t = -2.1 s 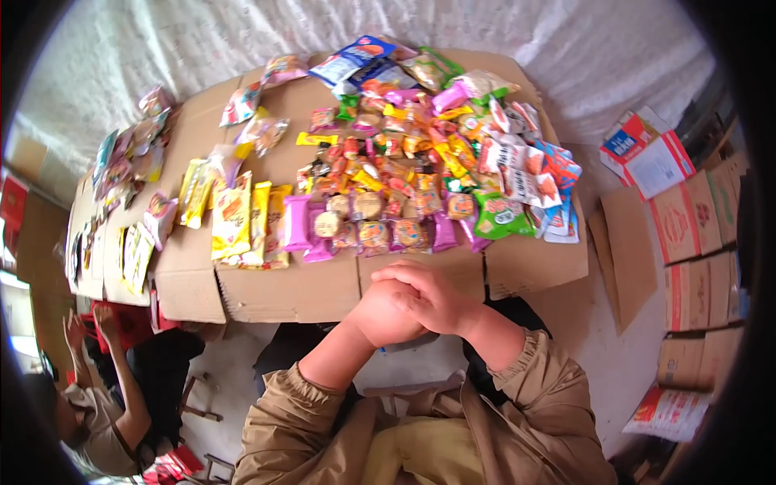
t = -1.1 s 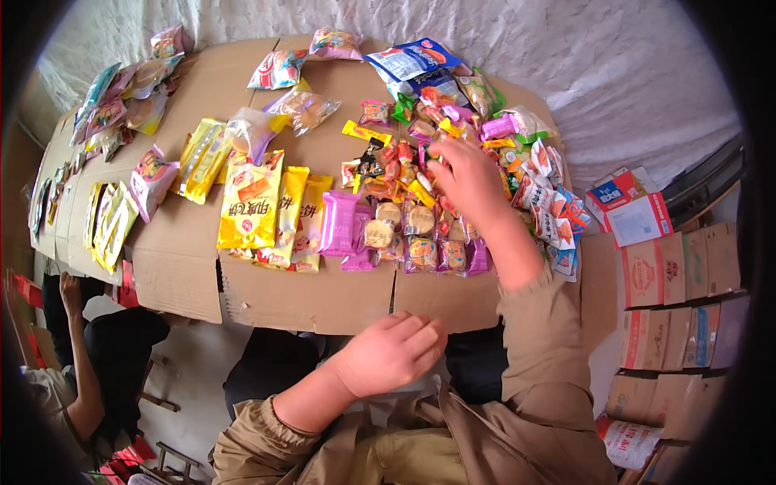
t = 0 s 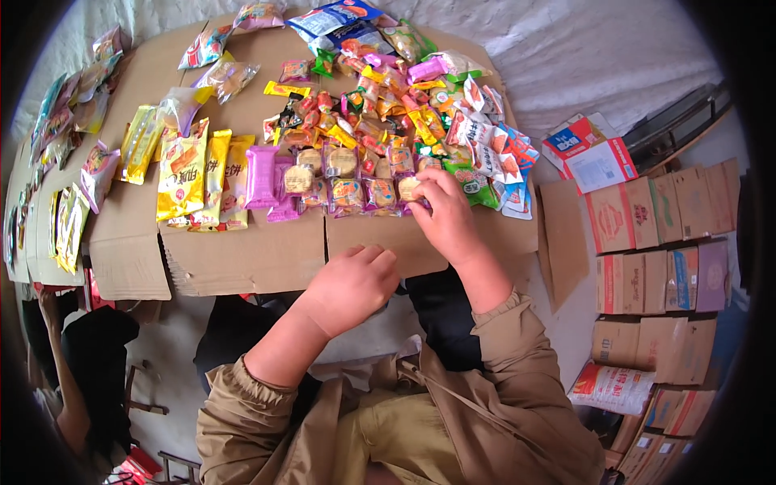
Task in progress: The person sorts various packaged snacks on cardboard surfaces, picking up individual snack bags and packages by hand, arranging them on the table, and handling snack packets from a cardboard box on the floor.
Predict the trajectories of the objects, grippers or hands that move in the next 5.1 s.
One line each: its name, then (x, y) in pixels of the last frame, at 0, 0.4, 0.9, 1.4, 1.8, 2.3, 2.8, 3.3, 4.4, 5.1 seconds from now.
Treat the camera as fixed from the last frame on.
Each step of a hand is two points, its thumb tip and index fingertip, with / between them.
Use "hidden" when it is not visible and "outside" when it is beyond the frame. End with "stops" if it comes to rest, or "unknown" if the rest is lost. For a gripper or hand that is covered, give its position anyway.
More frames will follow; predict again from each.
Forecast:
wrapped biscuit with orange label: hidden hidden hidden hidden hidden hidden hidden (355, 65) (376, 157) (381, 167)
left hand: (382, 289)/(382, 281) (407, 284)/(407, 279) (428, 278)/(440, 263) (403, 276)/(416, 259) (371, 283)/(382, 262) (385, 284)/(382, 280) (391, 282)/(385, 280) (385, 291)/(392, 272) (410, 283)/(412, 271) (392, 261)/(398, 247)
right hand: (412, 205)/(419, 194) (428, 202)/(437, 197) (380, 295)/(375, 257) (373, 261)/(360, 249) (402, 184)/(398, 172) (371, 78)/(359, 61) (363, 78)/(361, 60) (357, 71)/(364, 50) (389, 178)/(385, 154) (389, 181)/(381, 152)

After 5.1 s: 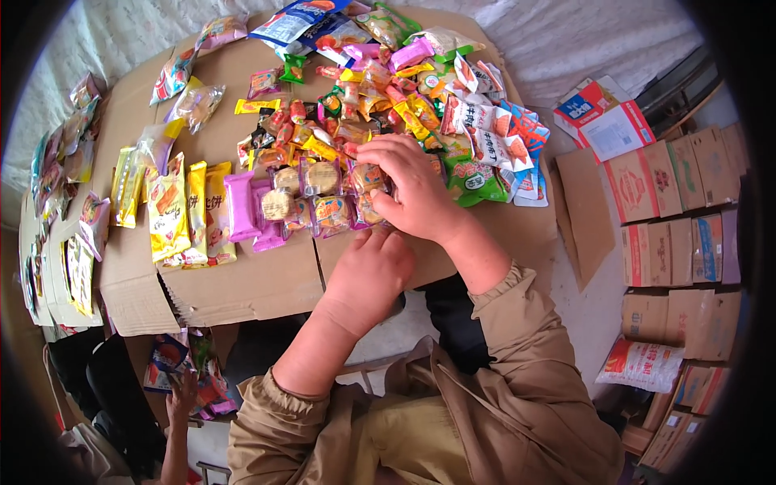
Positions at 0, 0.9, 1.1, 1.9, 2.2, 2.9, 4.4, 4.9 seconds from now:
left hand: (395, 274)/(399, 258) (395, 261)/(400, 246) (402, 264)/(407, 243) (424, 269)/(423, 252) (440, 267)/(438, 256) (326, 338)/(331, 330) (245, 392)/(242, 393) (229, 394)/(229, 395)
right hand: (379, 191)/(364, 162) (413, 170)/(401, 148) (427, 187)/(419, 171) (387, 339)/(357, 287) (375, 328)/(362, 279) (489, 328)/(496, 297) (479, 312)/(476, 290) (481, 310)/(477, 289)

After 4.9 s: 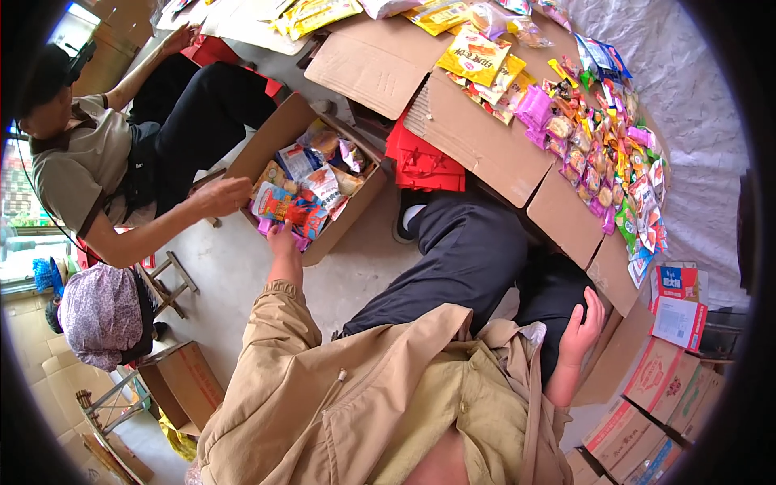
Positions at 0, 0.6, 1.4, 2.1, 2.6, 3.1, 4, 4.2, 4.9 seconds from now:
white and brown snack packet: (323, 184) (323, 184) (325, 180) (337, 186) (530, 261) (585, 227) (644, 207) stops
red and blue snack pouch: (280, 204) (287, 201) (338, 197) (332, 220) (470, 312) (422, 239) (525, 237) (556, 227) (648, 265)
left hand: (285, 221)/(281, 222) (289, 214)/(286, 213) (335, 193)/(336, 199) (323, 221)/(331, 212) (476, 287)/(488, 269) (434, 221)/(457, 204) (451, 229)/(464, 189) (419, 218)/(435, 187) (442, 218)/(460, 196)
right hand: (581, 305)/(587, 291) (581, 307)/(585, 297) (581, 313)/(585, 306) (574, 311)/(581, 304) (522, 315)/(516, 266) (589, 246)/(601, 221) (507, 265)/(519, 227) (551, 259)/(555, 235) (638, 275)/(655, 274)

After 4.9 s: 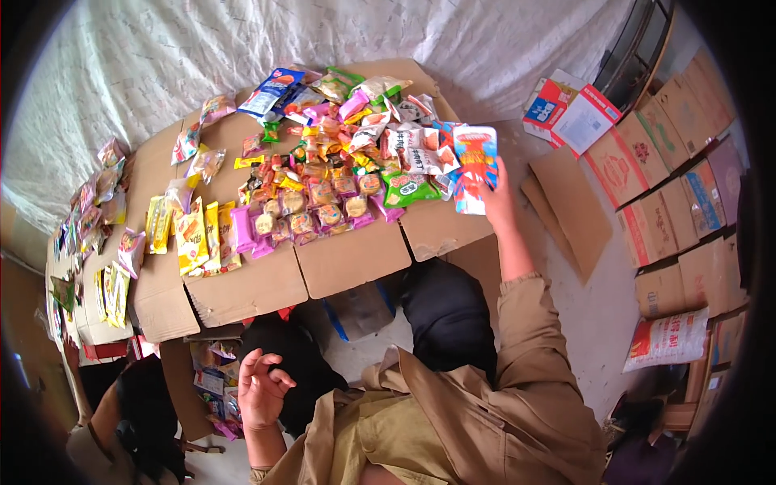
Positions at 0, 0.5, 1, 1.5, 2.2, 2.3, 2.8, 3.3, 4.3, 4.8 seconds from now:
red and blue snack pouch: (475, 169) (453, 149) stops
red and blue snack pouch: (242, 405) (242, 405) (242, 405) (242, 405) (235, 399) (235, 398) (222, 397) (171, 424) (277, 461) (320, 399)
dark blue and white snack pouch: (211, 381) (211, 381) (211, 381) (211, 381) (211, 381) (208, 381) (200, 387) (170, 418) (222, 419) (292, 393)
left hand: (253, 378)/(256, 349) (284, 360)/(290, 331) (248, 399)/(273, 355) (249, 407)/(252, 407) (226, 394)/(227, 398) (224, 393)/(225, 398) (217, 393)/(218, 393) (186, 412)/(184, 413) (232, 381)/(225, 384) (266, 355)/(256, 348)
right hand: (482, 181)/(495, 158) (481, 163)/(486, 148) (462, 283)/(457, 268) (460, 269)/(456, 255) (454, 263)/(452, 250) (454, 263)/(452, 250) (443, 264)/(440, 252) (428, 262)/(425, 252) (342, 413)/(316, 344) (343, 355)/(344, 342)

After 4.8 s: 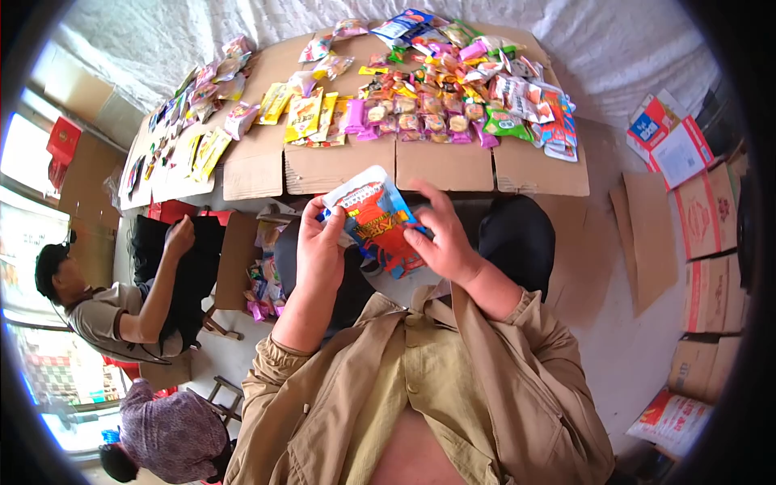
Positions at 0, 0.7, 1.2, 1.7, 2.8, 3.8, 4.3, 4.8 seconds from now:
red and blue snack pouch: (380, 222) (434, 211) (453, 184) (573, 147) (575, 160) (572, 129) (579, 128) (579, 128)
dark blue and white snack pouch: (352, 228) (380, 218) (387, 196) (255, 224) (282, 219) (312, 212) (375, 195) (396, 209)
left hand: (339, 206)/(333, 199) (366, 212)/(380, 201) (399, 219)/(401, 199) (251, 234)/(261, 222) (283, 222)/(295, 199) (308, 224)/(319, 199) (377, 208)/(374, 181) (353, 192)/(388, 187)
right hand: (408, 233)/(414, 220) (443, 217)/(432, 207) (452, 205)/(453, 197) (567, 163)/(583, 153) (582, 175)/(587, 164) (583, 136)/(589, 129) (397, 208)/(394, 180) (419, 190)/(408, 185)

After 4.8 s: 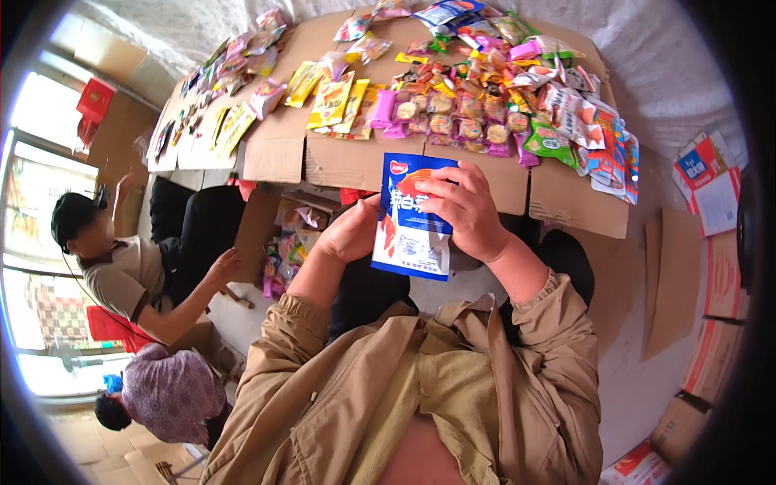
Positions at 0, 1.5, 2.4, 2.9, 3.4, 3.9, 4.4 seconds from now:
dark blue and white snack pouch: (416, 216) (464, 1) (462, 11) stops
left hand: (364, 201)/(407, 194) (280, 207)/(306, 189) (284, 208)/(317, 188) (298, 207)/(329, 185) (258, 220)/(300, 187) (293, 279)/(296, 279) (315, 255)/(297, 249)
right hand: (438, 208)/(425, 202) (461, 154)/(460, 135) (444, 194)/(440, 182) (507, 190)/(503, 181) (583, 259)/(588, 248) (600, 262)/(603, 254) (604, 265)/(606, 259)

